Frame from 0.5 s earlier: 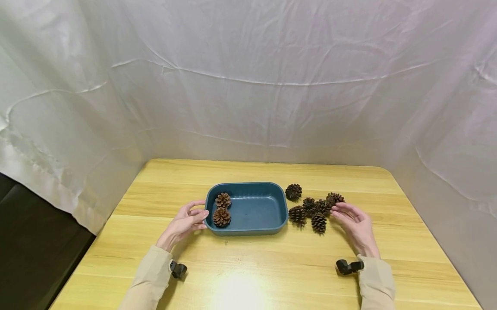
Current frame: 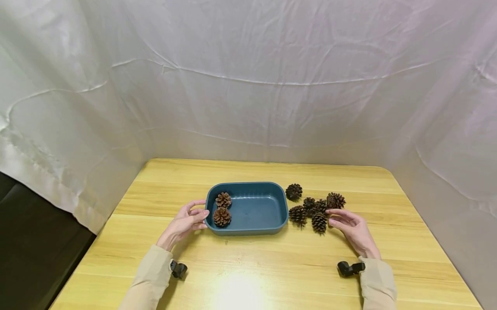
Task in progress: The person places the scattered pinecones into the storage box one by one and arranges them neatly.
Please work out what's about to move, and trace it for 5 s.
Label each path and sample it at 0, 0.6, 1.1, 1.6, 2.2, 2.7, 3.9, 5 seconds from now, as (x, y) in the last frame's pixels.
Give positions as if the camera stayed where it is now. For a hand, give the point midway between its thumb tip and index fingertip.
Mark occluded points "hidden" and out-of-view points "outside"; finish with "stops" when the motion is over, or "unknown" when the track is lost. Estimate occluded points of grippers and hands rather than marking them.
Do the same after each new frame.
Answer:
right hand: (332, 218) (328, 222) (325, 224) (324, 224) (325, 221) (327, 218) (331, 215) unknown

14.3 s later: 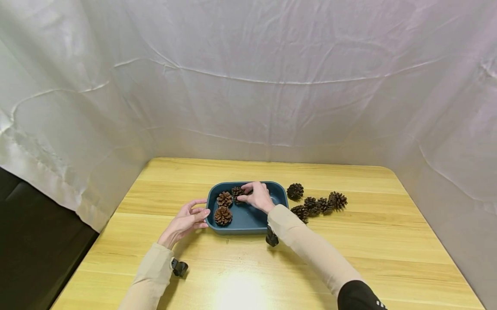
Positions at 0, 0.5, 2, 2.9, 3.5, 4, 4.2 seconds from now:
right hand: (240, 192) (241, 192) (244, 192) (249, 191) (266, 189) (288, 191) unknown

